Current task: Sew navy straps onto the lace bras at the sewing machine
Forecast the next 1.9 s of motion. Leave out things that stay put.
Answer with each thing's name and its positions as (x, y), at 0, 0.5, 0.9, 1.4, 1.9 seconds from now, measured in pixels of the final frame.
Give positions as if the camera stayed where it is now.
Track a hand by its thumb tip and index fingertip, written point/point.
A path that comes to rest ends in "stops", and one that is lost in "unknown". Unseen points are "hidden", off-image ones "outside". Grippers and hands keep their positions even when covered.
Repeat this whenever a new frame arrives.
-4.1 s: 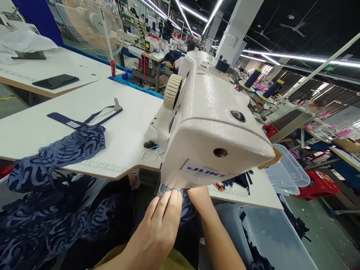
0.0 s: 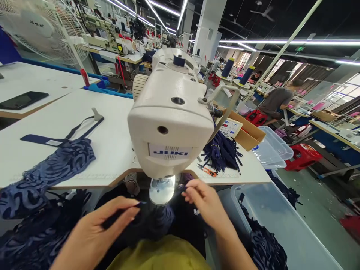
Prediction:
navy lace bra: (159, 220) (160, 222) (162, 221) (161, 222) (168, 221)
left hand: (137, 215)/(134, 207) (158, 207)/(157, 210) (154, 216)/(166, 207) (157, 220)/(167, 208) (160, 226)/(158, 227)
right hand: (188, 189)/(186, 191) (166, 211)/(165, 210) (166, 208)/(163, 208) (163, 214)/(163, 219) (174, 206)/(167, 202)

